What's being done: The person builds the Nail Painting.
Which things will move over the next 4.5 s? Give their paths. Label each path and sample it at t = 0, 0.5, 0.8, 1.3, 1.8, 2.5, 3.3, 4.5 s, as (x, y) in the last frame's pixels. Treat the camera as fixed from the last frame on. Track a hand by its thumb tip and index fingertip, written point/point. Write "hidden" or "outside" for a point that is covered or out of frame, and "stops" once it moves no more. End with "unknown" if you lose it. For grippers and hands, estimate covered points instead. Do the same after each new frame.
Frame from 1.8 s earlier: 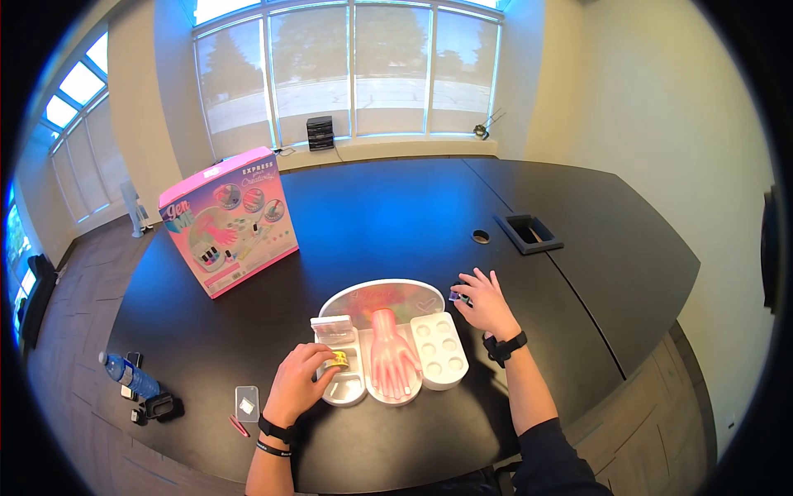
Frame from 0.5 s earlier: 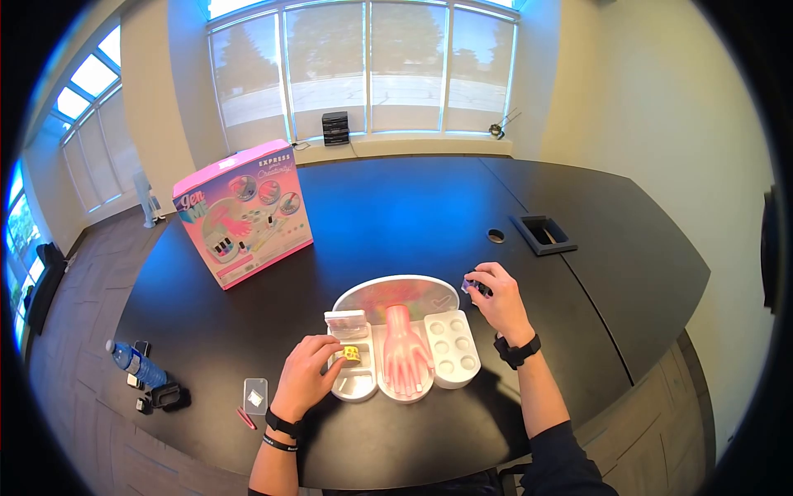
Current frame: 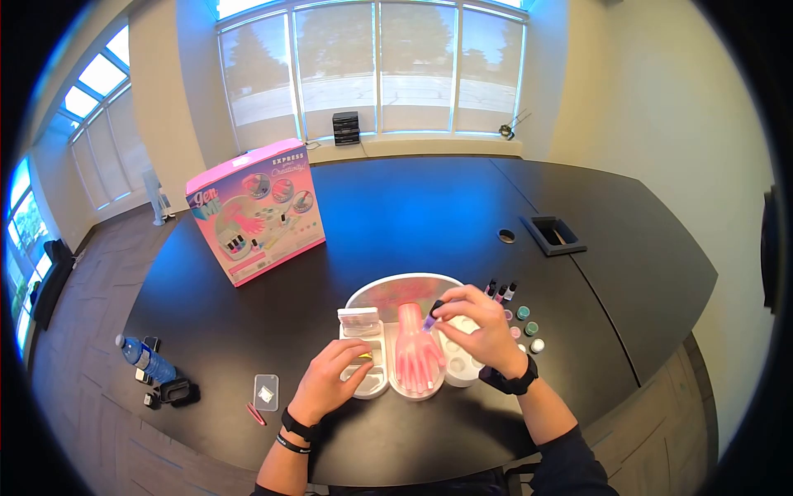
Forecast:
purple nail polish bottle: (431, 317) (392, 363) (378, 362) (348, 361) (347, 368) (348, 370) (348, 370) hidden
left hand: (370, 362)/(368, 346) (388, 376)/(387, 350) (380, 371)/(379, 341) (355, 366)/(352, 345) (353, 374)/(353, 359) (354, 377)/(353, 366) (361, 374)/(350, 357) (354, 358)/(347, 339)
right hand: (440, 319)/(437, 308) (403, 373)/(393, 361) (407, 373)/(397, 359) (465, 301)/(462, 286) (501, 280)/(499, 268) (488, 292)/(490, 279) (484, 293)/(491, 280) (511, 285)/(490, 266)

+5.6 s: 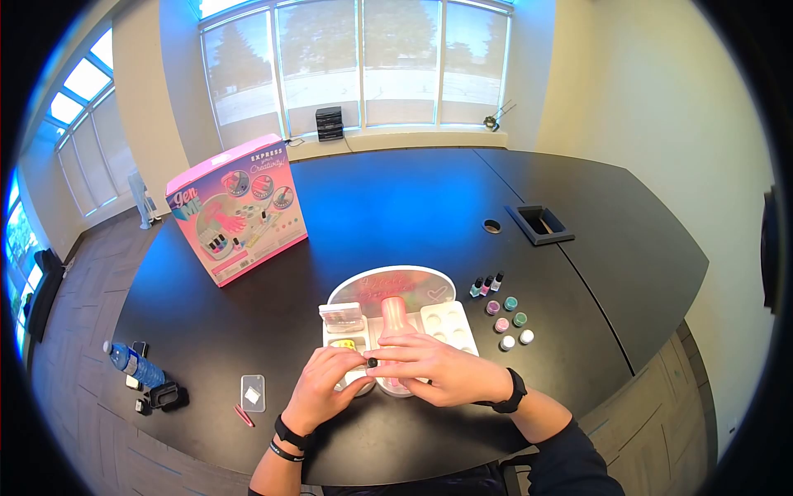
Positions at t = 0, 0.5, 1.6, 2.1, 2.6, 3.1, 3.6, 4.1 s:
hot pink nail polish bottle: (370, 363) (344, 363) (340, 368) (340, 368) (340, 368) (341, 368) (342, 368) hidden
light pink nail polish bottle: (486, 286) (486, 286) (486, 286) (487, 290) (483, 282) (430, 336) (390, 390) (363, 371)
left hand: (369, 377)/(366, 356) (345, 367)/(349, 351) (342, 375)/(340, 362) (344, 374)/(339, 360) (346, 375)/(339, 357) (368, 386)/(363, 365) (393, 399)/(388, 378) (368, 377)/(366, 361)
right hand: (401, 377)/(367, 369) (427, 337)/(404, 323) (491, 282)/(488, 272) (491, 284)/(490, 278) (489, 275)/(488, 268) (441, 328)/(436, 318) (402, 393)/(391, 385) (429, 342)/(425, 333)

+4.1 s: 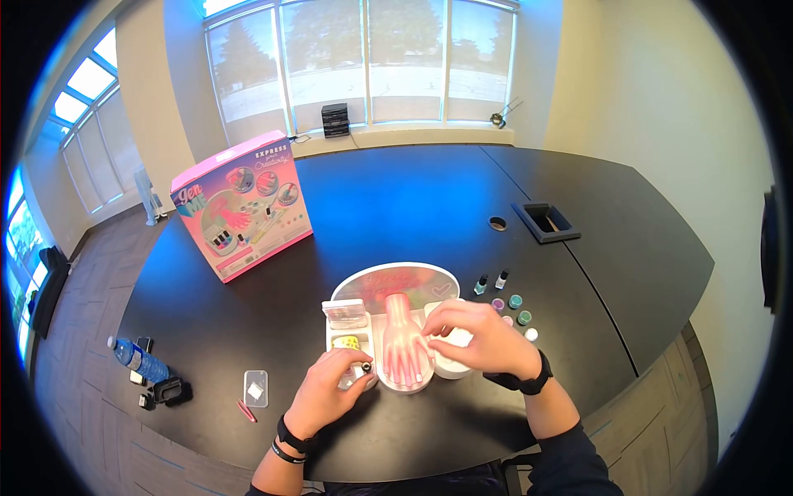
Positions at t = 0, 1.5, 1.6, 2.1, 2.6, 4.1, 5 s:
white nail polish bottle: (501, 280) (502, 279) (502, 280) (506, 289) (507, 286) (384, 376) (365, 367)
left hand: (371, 374)/(368, 358) (358, 369)/(352, 355) (358, 369)/(352, 355) (358, 369)/(352, 355) (359, 366)/(353, 347) (382, 383)/(380, 358) (367, 373)/(366, 359)
right hand: (431, 340)/(428, 331) (507, 280)/(504, 268) (507, 280)/(503, 269) (511, 280)/(505, 273) (513, 277)/(508, 272) (400, 381)/(390, 373) (446, 306)/(443, 300)

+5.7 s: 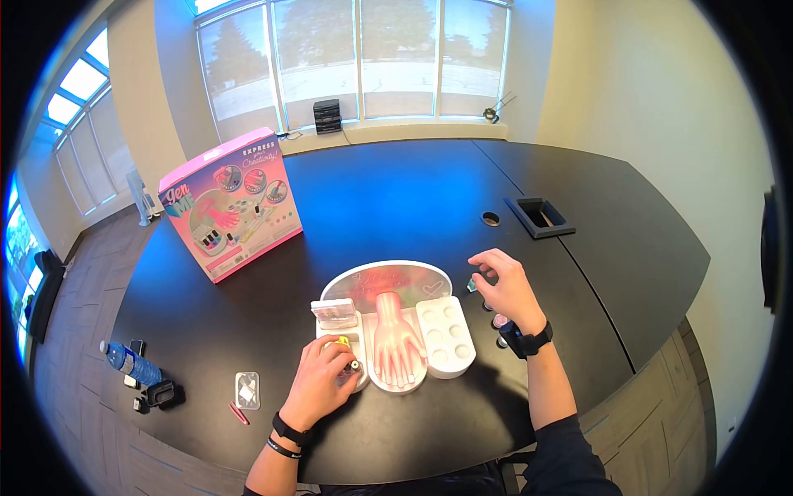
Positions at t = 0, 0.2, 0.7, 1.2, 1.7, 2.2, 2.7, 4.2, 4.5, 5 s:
teal nail polish bottle: (472, 284) (472, 284) (473, 283) (476, 286) (469, 286) (427, 325) (389, 370) (332, 378) stops
left hand: (357, 372)/(353, 358) (356, 372)/(353, 358) (357, 373)/(354, 354) (349, 365)/(349, 345) (338, 357)/(344, 343) (356, 368)/(360, 352) (378, 383)/(377, 360) (334, 385)/(333, 372) stops
right hand: (475, 272)/(472, 260) (478, 275)/(474, 261) (478, 288)/(473, 271) (485, 281)/(481, 278) (476, 279)/(476, 270) (435, 320)/(430, 309) (402, 368)/(392, 358) (408, 347)/(396, 326) (415, 339)/(406, 318) (436, 316)/(428, 299)

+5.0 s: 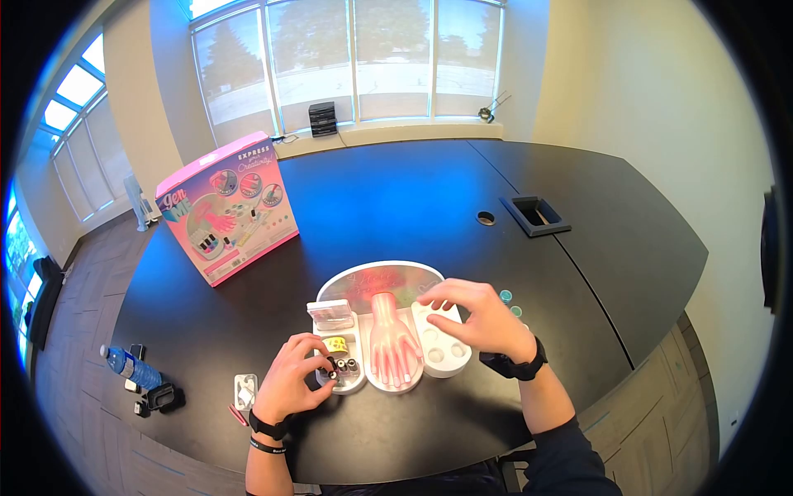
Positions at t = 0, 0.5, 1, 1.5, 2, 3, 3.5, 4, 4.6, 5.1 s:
purple glitter jar: (486, 301) (486, 301) (487, 301) (486, 299) (477, 289) (427, 311) stops
left hand: (332, 380)/(327, 369) (338, 376)/(330, 365) (347, 375)/(342, 365) (339, 369)/(335, 358) (335, 366)/(331, 356) stops
right hand: (430, 315)/(421, 298) (487, 281)/(484, 268) (487, 300)/(486, 287) (487, 299)/(485, 291) (475, 292)/(477, 285) (431, 312)/(431, 306) (427, 318)/(427, 312) (427, 317)/(426, 313) (498, 280)/(485, 274) (503, 298)/(502, 284)

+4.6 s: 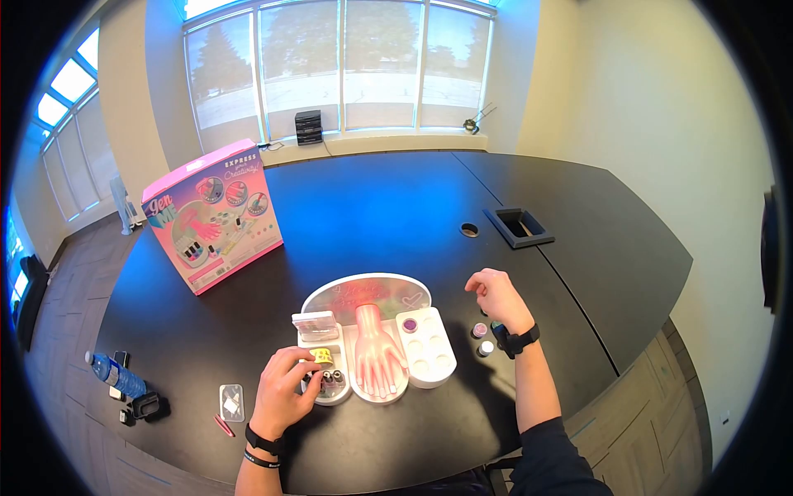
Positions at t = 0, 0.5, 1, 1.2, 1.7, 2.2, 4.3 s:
teal glitter jar: (488, 308) (488, 308) (488, 307) (482, 299) (448, 306) (433, 319) (431, 321)
right hand: (482, 292)/(469, 286) (487, 309)/(486, 295) (486, 309)/(486, 297) (480, 303)/(480, 293) (443, 311)/(443, 301) (432, 323)/(431, 316) (478, 320)/(475, 319)

